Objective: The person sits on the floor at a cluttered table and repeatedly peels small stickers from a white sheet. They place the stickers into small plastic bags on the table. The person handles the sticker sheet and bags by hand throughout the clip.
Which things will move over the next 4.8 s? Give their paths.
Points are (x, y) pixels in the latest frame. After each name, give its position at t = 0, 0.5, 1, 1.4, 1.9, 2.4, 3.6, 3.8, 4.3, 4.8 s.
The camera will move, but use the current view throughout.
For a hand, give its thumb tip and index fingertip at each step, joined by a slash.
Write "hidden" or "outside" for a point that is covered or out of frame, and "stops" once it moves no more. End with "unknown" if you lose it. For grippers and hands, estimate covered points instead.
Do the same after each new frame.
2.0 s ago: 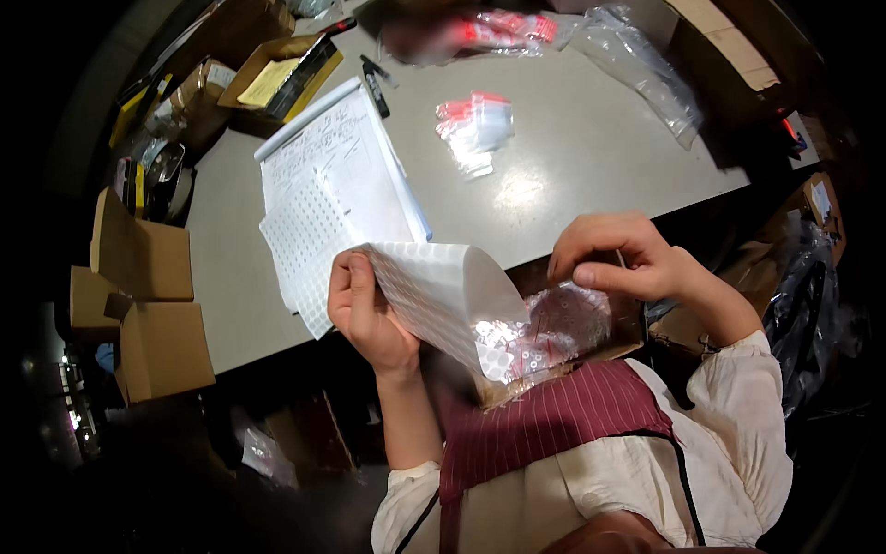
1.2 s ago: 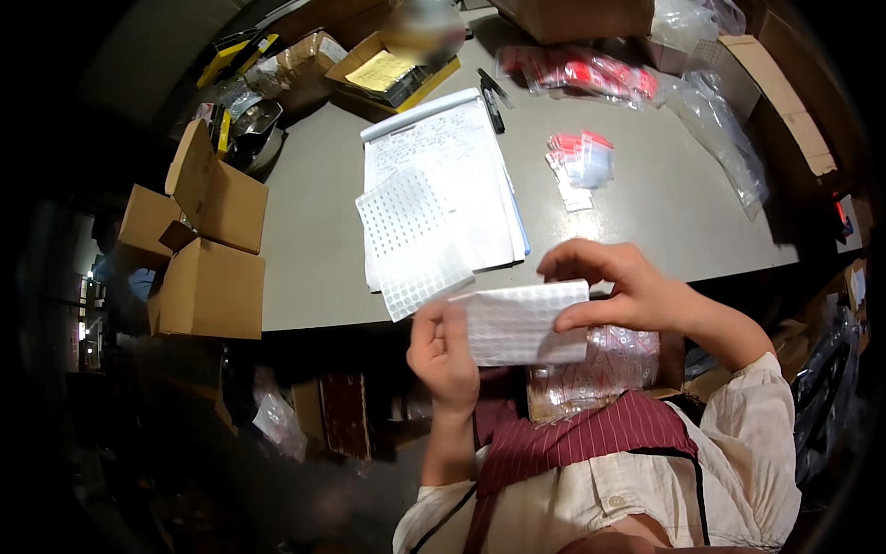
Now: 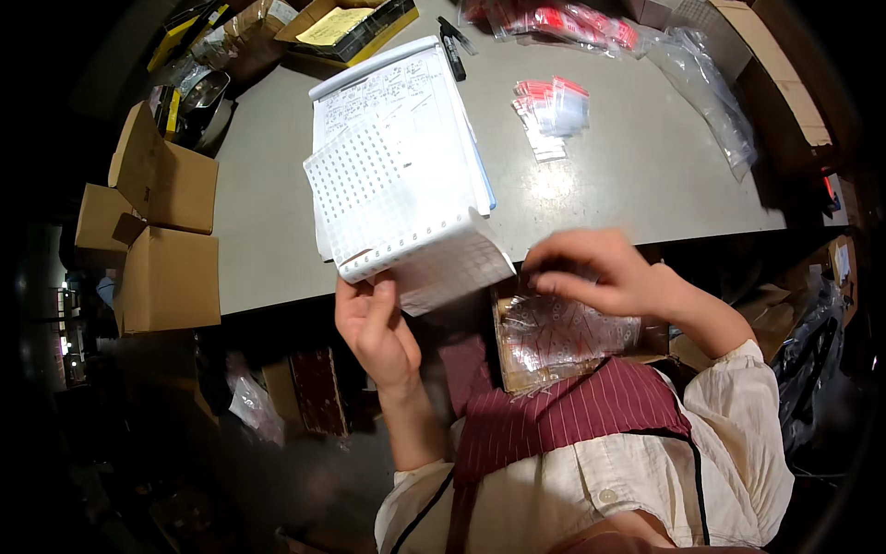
curled white sticker sheet: (432, 260) (440, 339) (459, 356) (460, 347) (440, 372) (394, 381) (357, 328) (364, 329) (361, 336) (358, 327)
left hand: (385, 276)/(366, 245) (374, 301)/(391, 272) (477, 254)/(498, 255) (462, 250)/(484, 252) (433, 266)/(461, 274) (360, 288)/(391, 288) (311, 233)/(344, 229) (322, 237)/(354, 233) (318, 246)/(348, 242) (319, 234)/(348, 229)
right hand: (546, 287)/(532, 264) (540, 318)/(534, 305) (576, 240)/(531, 260) (599, 299)/(559, 282) (759, 494)/(749, 448) (733, 521)/(724, 489) outside/(703, 544) outside/(707, 546) (702, 553)/(705, 544) (706, 536)/(711, 525)

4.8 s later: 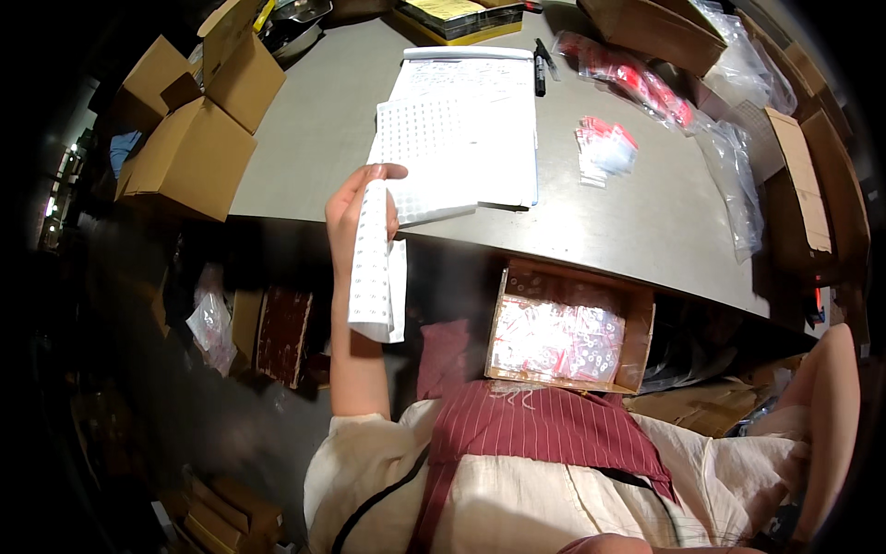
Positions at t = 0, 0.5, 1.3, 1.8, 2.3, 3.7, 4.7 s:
curled white sticker sheet: (374, 266) (388, 180) (382, 193) (406, 213) (437, 223) (458, 252) (452, 255)
flat white sticker sheet: (425, 158) (425, 158) (430, 141) (513, 188) (534, 178) (557, 211) (540, 208)
left hand: (377, 165)/(403, 174) (402, 121)/(377, 110) (360, 126)/(349, 117) (438, 123)/(451, 111) (477, 138)/(474, 138) (511, 164)/(506, 137) (481, 152)/(472, 168)
right hand: (705, 498)/(717, 475) (733, 238)/(744, 210) (469, 143)/(466, 99) (538, 170)/(524, 130) (548, 140)/(552, 81) (533, 190)/(527, 152) (544, 161)/(536, 142)

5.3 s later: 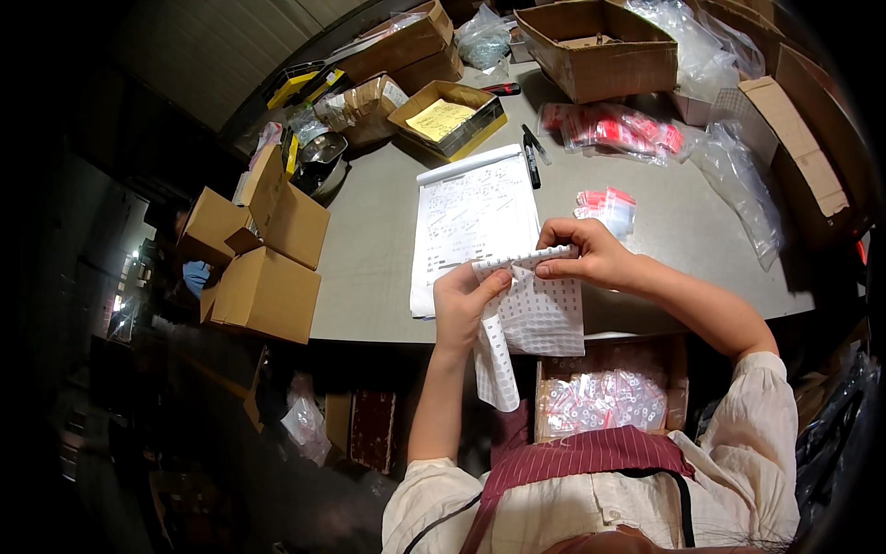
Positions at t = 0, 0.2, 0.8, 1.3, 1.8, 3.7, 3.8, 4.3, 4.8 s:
curled white sticker sheet: (496, 360) (499, 358) (507, 359) (511, 360) (511, 331) (570, 301) (571, 300) (576, 309) (577, 325)
flat white sticker sheet: (540, 302) (546, 305) (546, 316) (547, 310) (499, 260) (564, 243) (565, 242) (576, 250) (578, 267)
left hand: (506, 274)/(506, 263) (511, 278)/(510, 266) (505, 272)/(507, 266) (500, 263)/(507, 253) (458, 250)/(463, 250) (554, 273)/(548, 260) (554, 272)/(548, 261) (556, 276)/(546, 277) (556, 290)/(553, 285)
right hand: (541, 276)/(544, 261) (541, 268)/(548, 257) (544, 264)/(543, 263) (542, 252)/(532, 246) (547, 285)/(536, 257) (585, 281)/(592, 258) (586, 281)/(592, 258) (601, 283)/(609, 272) (619, 296)/(623, 281)

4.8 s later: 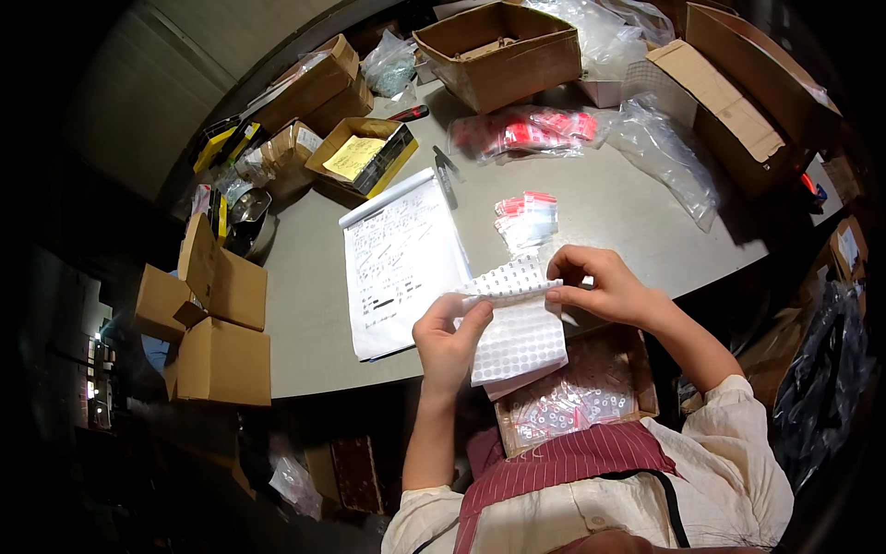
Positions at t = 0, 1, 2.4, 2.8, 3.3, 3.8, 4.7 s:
flat white sticker sheet: (507, 278) (508, 275) (505, 276) (506, 277) (516, 281) (523, 291) (517, 296)
small clear zip bag: hidden (550, 220) (619, 226) (618, 251) (593, 276) stops
small clear zip bag: hidden (550, 217) (617, 221) (609, 230) (600, 240) stops
small clear zip bag: hidden (552, 215) (622, 217) (618, 220) (610, 231) (610, 227) (609, 217)
left hand: (488, 306)/(486, 302) (485, 298)/(477, 310) (486, 302)/(481, 305) (486, 304)/(481, 307) (492, 307)/(489, 309) (501, 318)/(495, 316) (504, 318)/(499, 315)
right hand: (555, 296)/(555, 281) (553, 214)/(556, 210) (624, 229)/(640, 216) (624, 266)/(615, 245) (615, 240)/(594, 220) (603, 235)/(592, 223) (565, 293)/(554, 279)

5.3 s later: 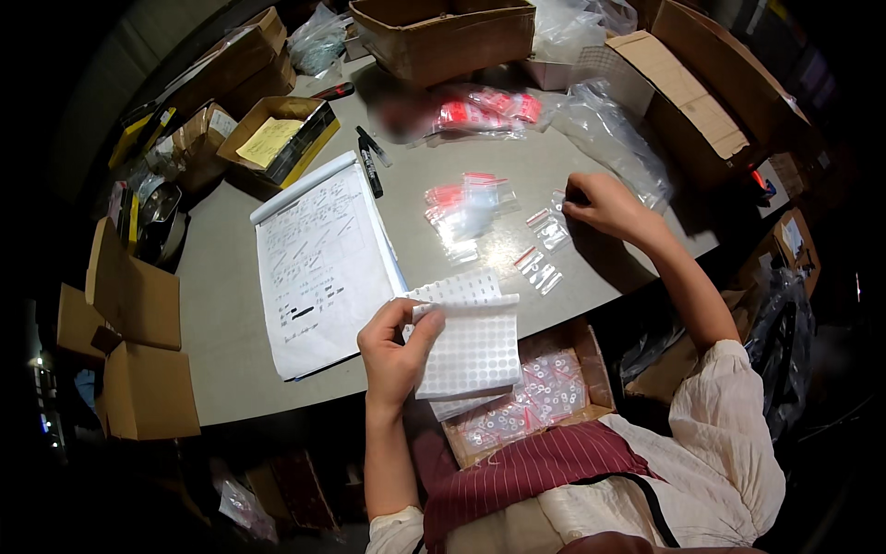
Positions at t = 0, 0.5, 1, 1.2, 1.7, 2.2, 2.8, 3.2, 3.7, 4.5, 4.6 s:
flat white sticker sheet: (461, 288) (462, 286) (460, 287) (460, 285) (453, 286) (454, 296) (443, 289) (459, 284) (455, 282) stops
small clear zip bag: (539, 270) (539, 270) (535, 276) (534, 272) (554, 296) hidden hidden hidden hidden hidden hidden
small clear zip bag: (548, 229) (544, 229) (532, 228) (532, 228) (527, 268) hidden hidden hidden hidden hidden hidden
small clear zip bag: hidden hidden hidden hidden hidden hidden hidden hidden (491, 197) (528, 264) (527, 267)
small clear zip bag: hidden hidden hidden hidden hidden hidden hidden hidden (490, 194) (526, 257) (524, 260)
small clear zip bag: hidden hidden hidden hidden hidden hidden hidden hidden (490, 195) (526, 260) (524, 262)
right hand: (568, 205)/(575, 198) (558, 230)/(557, 215) (551, 271)/(535, 256) (546, 263)/(531, 245) (577, 316)/(540, 278) (516, 303)/(508, 284) (495, 325)/(467, 310) (509, 196)/(512, 186) (494, 195)/(497, 183) (539, 263)/(555, 241) (536, 264)/(546, 241)

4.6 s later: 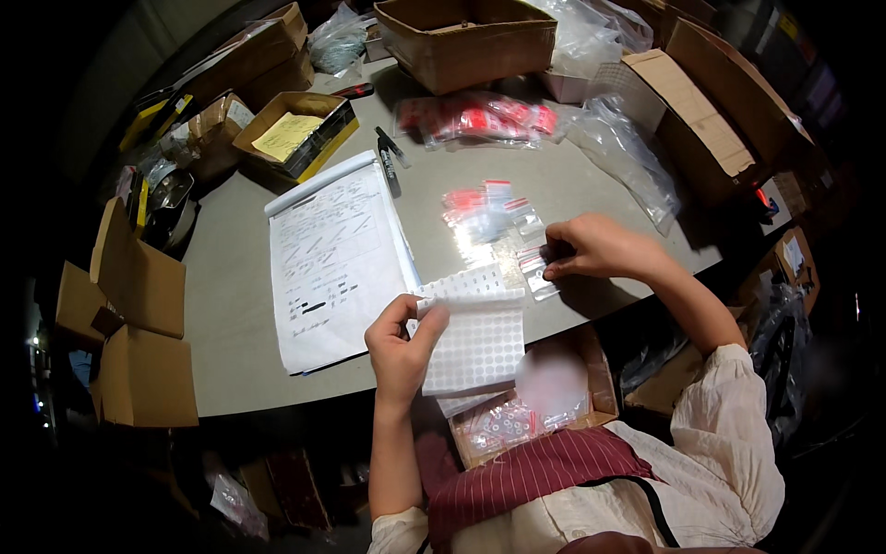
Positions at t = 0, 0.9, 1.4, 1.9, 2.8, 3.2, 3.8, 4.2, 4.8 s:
curled white sticker sheet: (473, 342) (471, 355) (481, 370) (500, 374) (532, 392) (531, 391) (543, 364) (547, 364) (511, 359)
flat white sticker sheet: (468, 281) (469, 297) (486, 315) (511, 326) (571, 358) (570, 357) (542, 319) (528, 313) (506, 310)
small clear zip bag: (539, 274) (529, 295) (529, 295) (529, 295) (537, 298) (538, 303) hidden hidden hidden
small clear zip bag: (537, 267) (527, 260) (583, 239) stops
small clear zip bag: (536, 270) (524, 266) (506, 270) (515, 258) (514, 260) (515, 264) (523, 259) stops
left hand: (441, 311)/(432, 320) (433, 325)/(427, 325) (456, 342)/(451, 335) (486, 347)/(479, 335) (555, 353)/(548, 340) (554, 353)/(549, 339) (531, 338)/(526, 334) (537, 336)/(532, 335) (457, 341)/(454, 336)
right hand: (548, 272)/(558, 250) (545, 266)/(526, 245) (524, 272)/(500, 250) (540, 266)/(512, 236) (528, 275)/(501, 239) (530, 269)/(510, 229) (565, 307)/(561, 287) (568, 320)/(559, 306) (573, 303)/(568, 290)

